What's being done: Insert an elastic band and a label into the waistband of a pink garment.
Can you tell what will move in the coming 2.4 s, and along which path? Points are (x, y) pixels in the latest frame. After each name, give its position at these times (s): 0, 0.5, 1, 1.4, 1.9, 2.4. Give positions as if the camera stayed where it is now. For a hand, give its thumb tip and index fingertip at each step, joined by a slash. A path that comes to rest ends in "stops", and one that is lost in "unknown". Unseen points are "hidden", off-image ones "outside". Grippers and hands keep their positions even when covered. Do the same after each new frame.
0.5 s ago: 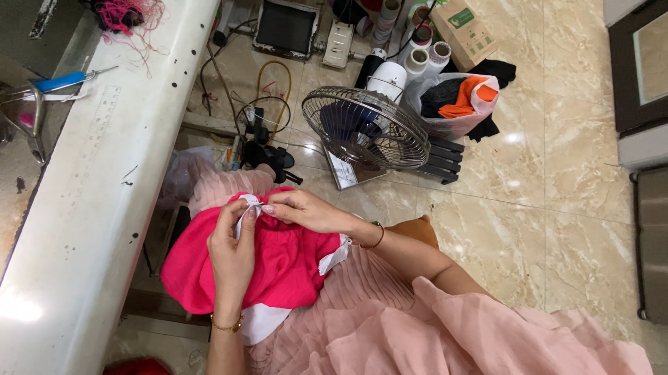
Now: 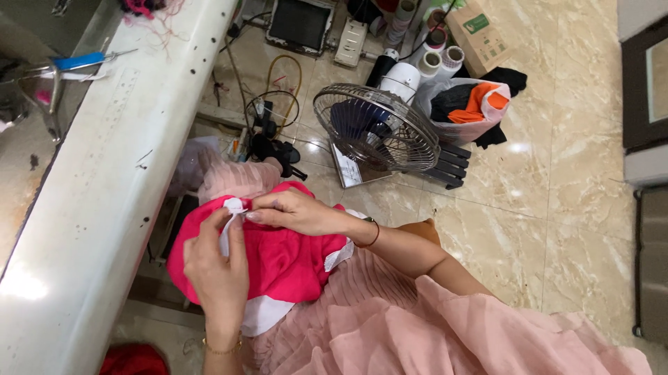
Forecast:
pink garment with white trim: (263, 255) (260, 265) (251, 273) (253, 272) (253, 273) (259, 271)
left hand: (238, 223)/(227, 212) (209, 236)/(204, 230) (204, 238)/(200, 231) (204, 239)/(206, 234) (206, 239)/(208, 234) (211, 236)/(216, 230)
right hand: (254, 216)/(260, 226) (231, 233)/(228, 228) (229, 229)/(223, 218) (231, 218)/(253, 231) (227, 228)/(249, 232) (235, 218)/(260, 229)

